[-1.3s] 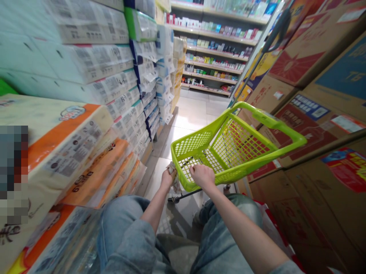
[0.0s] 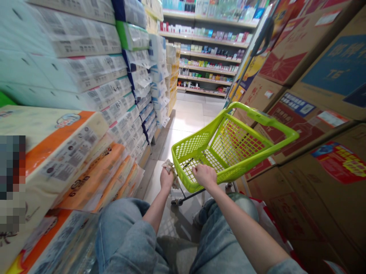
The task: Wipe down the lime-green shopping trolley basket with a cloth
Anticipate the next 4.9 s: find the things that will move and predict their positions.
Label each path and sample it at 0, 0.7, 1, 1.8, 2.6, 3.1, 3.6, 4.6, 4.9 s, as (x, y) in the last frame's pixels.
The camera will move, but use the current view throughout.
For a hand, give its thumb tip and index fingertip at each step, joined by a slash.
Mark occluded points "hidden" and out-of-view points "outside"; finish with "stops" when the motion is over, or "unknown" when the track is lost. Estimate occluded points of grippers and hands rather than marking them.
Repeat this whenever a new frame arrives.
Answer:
lime-green shopping trolley: (219, 148) (218, 148) (217, 148) (216, 145) (215, 146) (214, 146) (209, 146) (203, 146) (202, 146)
small greyish cloth: (169, 167) (171, 163) (170, 162) (169, 154) (165, 155) (165, 157) (163, 161) (163, 150) (163, 154)
left hand: (172, 168)/(171, 166) (174, 163)/(174, 161) (173, 164)/(172, 163) (173, 153)/(173, 154) (171, 154)/(171, 154) (170, 156)/(169, 155) (167, 161)/(168, 162) (165, 155)/(161, 154) (165, 161)/(162, 161)

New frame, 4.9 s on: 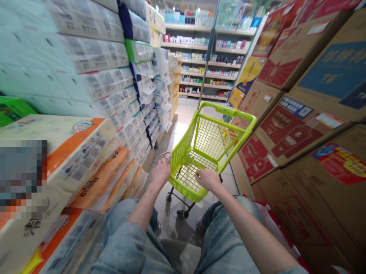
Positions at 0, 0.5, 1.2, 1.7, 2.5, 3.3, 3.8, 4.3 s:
lime-green shopping trolley: (204, 149) (197, 149) (190, 147) (188, 148) (189, 148) (189, 147) (187, 146) (183, 145)
small greyish cloth: (166, 157) (165, 163) (167, 163) (172, 156) (173, 158) (184, 170) (192, 177) (180, 174)
left hand: (168, 164)/(165, 163) (168, 168)/(165, 170) (172, 167)/(167, 168) (179, 167)/(177, 161) (179, 166)/(182, 160) (189, 172)/(185, 178) (197, 176)/(192, 179) (186, 161)/(183, 164)
right hand: (197, 175)/(199, 178) (202, 171)/(204, 175) (178, 180)/(181, 186) (182, 180)/(185, 186) (183, 182)/(187, 188) (190, 172)/(192, 179) (198, 171)/(199, 176) (198, 170)/(201, 175)

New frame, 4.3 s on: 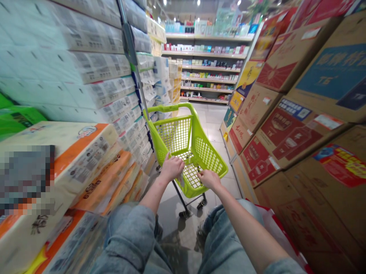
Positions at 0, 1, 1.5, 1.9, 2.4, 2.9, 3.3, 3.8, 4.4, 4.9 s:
small greyish cloth: (180, 177) (197, 186) (180, 174) (190, 182) (179, 173) (180, 174) (181, 173) (184, 172) (172, 165) (156, 156)
left hand: (186, 164)/(183, 167) (199, 173)/(195, 176) (183, 161)/(179, 163) (192, 169)/(189, 170) (181, 159)/(178, 162) (181, 159)/(178, 162) (182, 159)/(179, 161) (186, 161)/(181, 162) (174, 157)/(172, 154) (159, 144)/(156, 145)
right hand: (199, 173)/(201, 178) (202, 174)/(200, 182) (202, 176)/(201, 184) (204, 176)/(203, 185) (203, 175)/(201, 184) (193, 171)/(195, 183) (194, 170)/(196, 180) (200, 170)/(202, 181) stops

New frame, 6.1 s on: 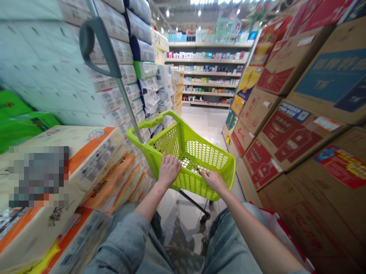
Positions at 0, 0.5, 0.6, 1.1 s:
small greyish cloth: (176, 169) (185, 172) (184, 173) (176, 169)
left hand: (181, 164)/(179, 162) (187, 169)/(185, 165) (187, 169)/(185, 165) (179, 161)/(177, 159)

